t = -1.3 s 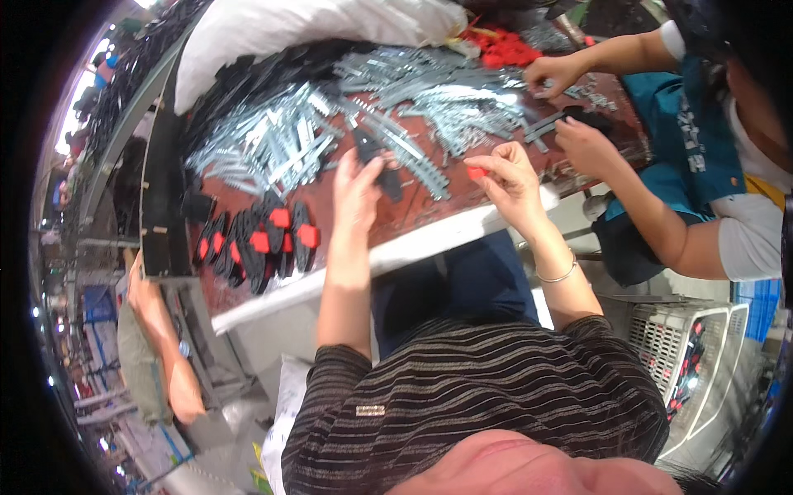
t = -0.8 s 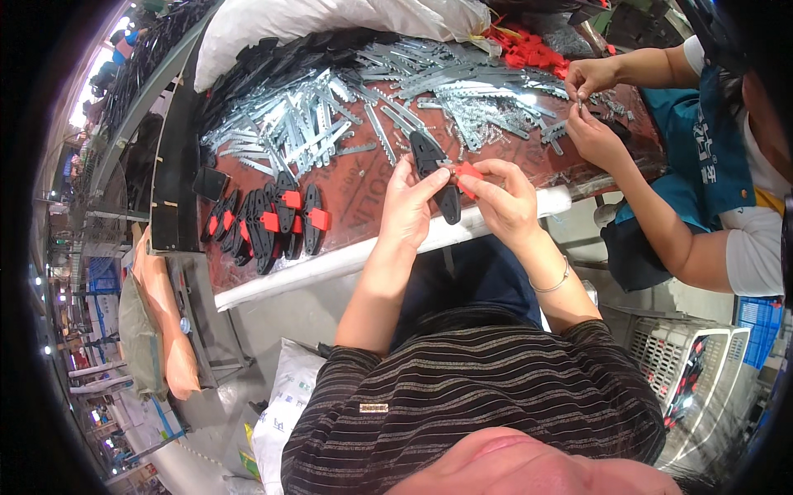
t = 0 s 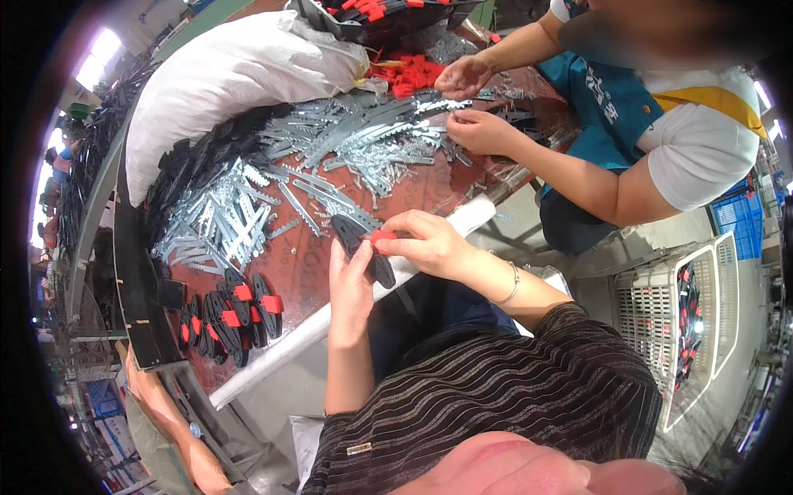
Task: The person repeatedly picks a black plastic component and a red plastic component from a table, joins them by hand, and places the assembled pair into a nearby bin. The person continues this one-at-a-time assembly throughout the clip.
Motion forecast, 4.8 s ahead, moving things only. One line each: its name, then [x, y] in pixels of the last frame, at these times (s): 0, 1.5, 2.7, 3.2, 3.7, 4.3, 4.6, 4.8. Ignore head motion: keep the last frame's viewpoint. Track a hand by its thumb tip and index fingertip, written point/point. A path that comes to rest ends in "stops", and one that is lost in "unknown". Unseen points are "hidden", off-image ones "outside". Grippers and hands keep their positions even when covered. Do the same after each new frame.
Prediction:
black oval plastic plate: [362, 250] [354, 269] [357, 275] [366, 277] [260, 298] [266, 299] stops
red plastic clip: [383, 240] [374, 263] [380, 283] [366, 273] [270, 299] stops
left hand: [367, 245]/[361, 225] [362, 262]/[346, 236] [374, 269]/[357, 241] [374, 276]/[359, 245] [279, 301]/[248, 290] [330, 245]/[309, 222] [343, 222]/[336, 211] [317, 201]/[313, 193]
right hand: [398, 249]/[385, 244] [379, 264]/[378, 252] [349, 240]/[329, 229] [344, 231]/[347, 245] [348, 236]/[348, 229] [365, 219]/[357, 207] [385, 210]/[381, 202] [384, 210]/[380, 202]

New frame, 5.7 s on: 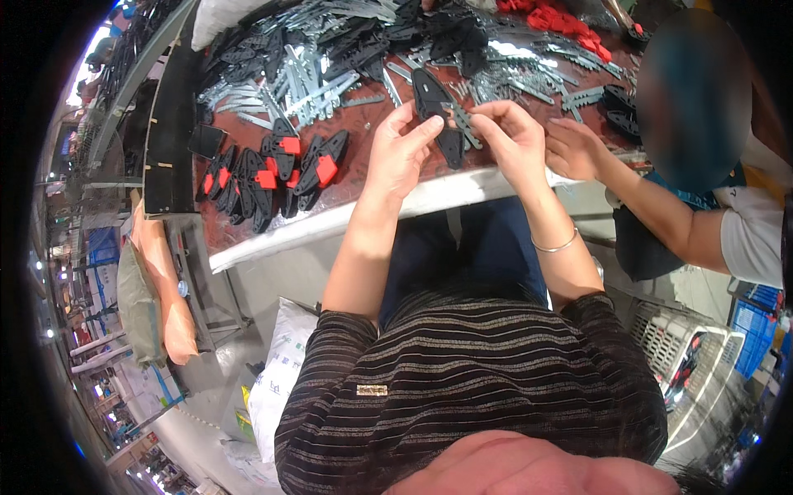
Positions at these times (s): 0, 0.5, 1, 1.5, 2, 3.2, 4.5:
black oval plastic plate: [437, 118] [449, 129] [448, 118] [422, 122] [411, 120] [421, 119] [399, 128]
red plastic clip: hidden hidden hidden hidden hidden [460, 119] [436, 128]
small metal spring: [468, 114] [460, 128] [454, 110] [434, 116] [423, 112] [436, 113] hidden
left hand: [439, 119]/[443, 106] [450, 135]/[451, 117] [446, 117]/[448, 104] [425, 113]/[424, 106] [414, 108]/[413, 103] [434, 113]/[423, 97] [417, 121]/[410, 104]
right hand: [475, 120]/[474, 114] [464, 134]/[470, 127] [461, 117]/[461, 113] [467, 99]/[469, 95] [532, 16]/[541, 8] [453, 123]/[464, 113] [440, 131]/[451, 124]

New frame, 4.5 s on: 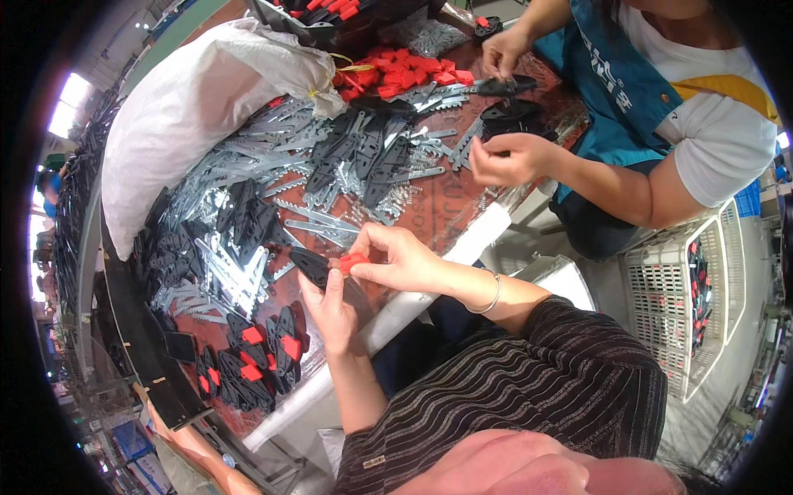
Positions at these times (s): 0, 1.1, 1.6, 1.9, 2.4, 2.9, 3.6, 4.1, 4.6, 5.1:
black oval plastic plate: [325, 275] [364, 293] [390, 310] [380, 322] [352, 314] [260, 345] [266, 338] stops
red plastic clip: [353, 262] [385, 276] [412, 307] [400, 320] [364, 313] [270, 348] [271, 338] stops
black oval plastic plate: hidden hidden hidden hidden hidden hidden hidden [341, 254] [361, 269] [368, 266]
small metal spring: hidden hidden hidden hidden hidden hidden [386, 261] [378, 239] [367, 258] [374, 260]
left hand: [333, 268]/[320, 255] [368, 287]/[347, 263] [398, 305]/[371, 267] [387, 319]/[360, 280] [364, 317]/[324, 290] [262, 345]/[242, 338] [267, 228]/[252, 215] [345, 259]/[339, 237] [368, 277]/[356, 251] [375, 275]/[360, 247]
right hand: [356, 273]/[361, 259] [385, 285]/[385, 271] [366, 281]/[344, 278] [355, 297]/[337, 292] [352, 268]/[344, 262] [318, 230]/[322, 224] [390, 264]/[389, 258] [384, 242]/[380, 236] [377, 257]/[375, 254] [381, 264]/[377, 258]

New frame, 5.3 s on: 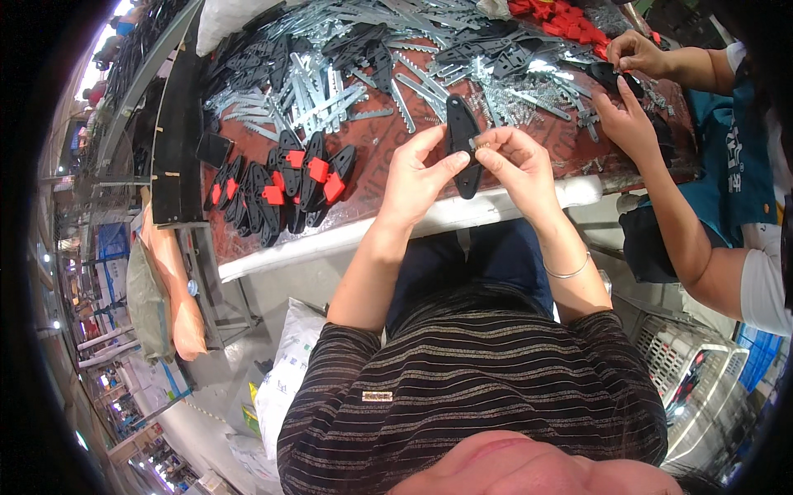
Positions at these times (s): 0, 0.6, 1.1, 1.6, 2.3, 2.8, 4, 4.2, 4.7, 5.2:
black oval plastic plate: [463, 146] [466, 150] [447, 122] [443, 122] [444, 129] [429, 131] [417, 130] [424, 148] [436, 161] [444, 168]
red plastic clip: hidden hidden hidden [536, 21] [487, 132] [469, 126] [458, 127] [464, 137] [478, 152] [481, 162]
small metal spring: [473, 142] [479, 147] [460, 118] [457, 117] hidden hidden hidden hidden hidden hidden
left hand: [465, 156]/[464, 128] [462, 138]/[472, 133] [447, 115]/[448, 104] [447, 113]/[444, 98] [452, 121]/[447, 101] [441, 124]/[430, 99] [434, 125]/[415, 103] [444, 143]/[427, 120] [449, 154]/[435, 137] [455, 160]/[444, 142]
right hand: [479, 155]/[478, 139] [494, 117]/[485, 98] [546, 33]/[549, 23] [541, 21]/[552, 11] [493, 127]/[506, 116] [468, 130]/[474, 110] [457, 134]/[465, 120] [459, 145]/[467, 130] [476, 156]/[481, 139] [479, 168]/[483, 150]

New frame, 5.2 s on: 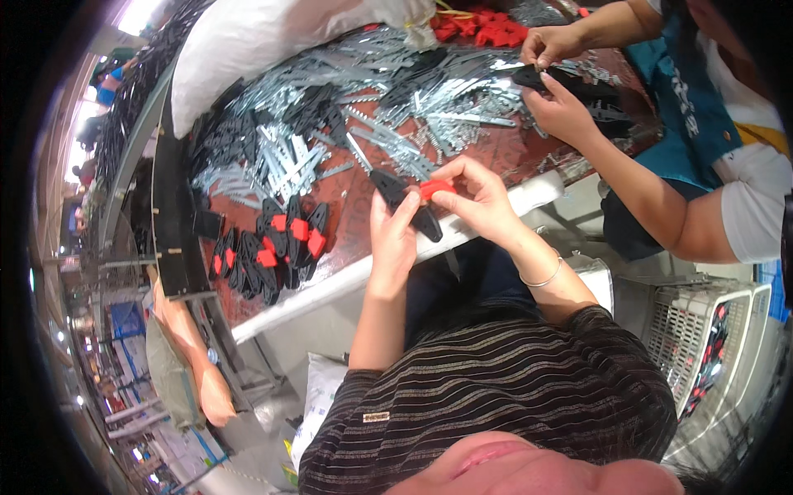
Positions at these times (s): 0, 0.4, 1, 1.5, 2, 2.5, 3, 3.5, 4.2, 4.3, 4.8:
black oval plastic plate: [406, 204] [406, 201] [393, 189] [424, 226] [427, 233] [412, 211] [283, 227] [295, 225] [282, 226] stops
red plastic clip: [436, 191] [433, 188] [418, 182] [441, 225] [432, 220] [422, 214] [292, 228] [301, 227] [287, 224] stops
small metal spring: hidden hidden hidden hidden hidden hidden hidden [442, 174] [429, 172] [419, 178] [446, 172]
left hand: [414, 195]/[402, 181] [413, 189]/[406, 172] [400, 185]/[379, 159] [428, 212]/[415, 175] [427, 216]/[414, 179] [418, 217]/[397, 182] [283, 234]/[260, 220] [308, 217]/[292, 204] [394, 176]/[390, 170] [414, 187]/[409, 180] [312, 112]/[302, 107]
right hand: [436, 197]/[436, 180] [436, 192]/[432, 175] [413, 186]/[417, 171] [401, 183]/[387, 180] [402, 181]/[401, 191] [439, 148]/[410, 156] [442, 178]/[437, 175] [447, 174]/[443, 171] [432, 177]/[431, 171] [425, 183]/[424, 178] [453, 171]/[453, 169]

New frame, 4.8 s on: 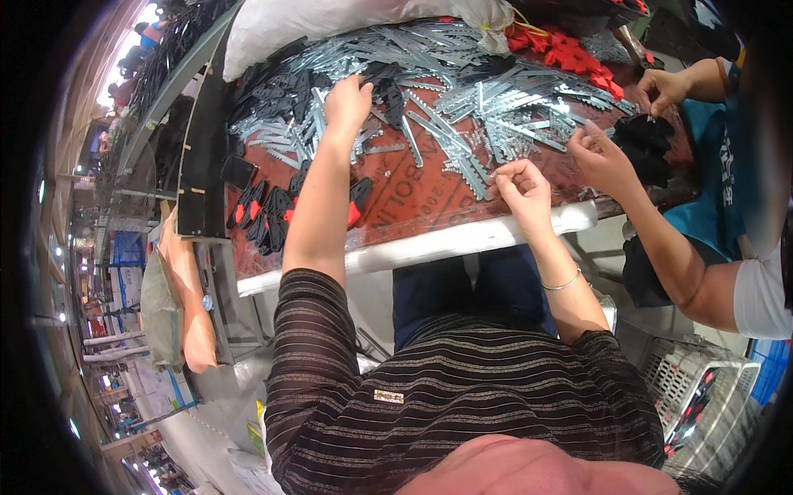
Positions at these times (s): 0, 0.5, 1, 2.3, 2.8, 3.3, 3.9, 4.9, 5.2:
black oval plastic plate: hidden [422, 96] [483, 159] [469, 162] [446, 146] [443, 146] [451, 154] [443, 166] [442, 167]
red plastic clip: hidden hidden hidden hidden hidden [500, 70] [497, 156] [471, 174] [471, 170]
small metal spring: [492, 177] [495, 171] [495, 158] [481, 163] [460, 143] [457, 142] [466, 150] hidden hidden
left hand: [371, 86]/[361, 79] [421, 108]/[418, 102] [480, 175]/[479, 159] [466, 156]/[473, 147] [447, 140]/[450, 131] [446, 141]/[447, 130] [455, 146]/[454, 137] [457, 159]/[459, 144] [454, 159]/[457, 146]
right hand: [499, 177]/[499, 176] [501, 172]/[500, 169] [501, 165]/[501, 160] [504, 149]/[499, 131] [541, 55]/[545, 51] [503, 71]/[516, 68] [499, 161]/[500, 150] [482, 173]/[476, 171] [480, 170]/[476, 167]

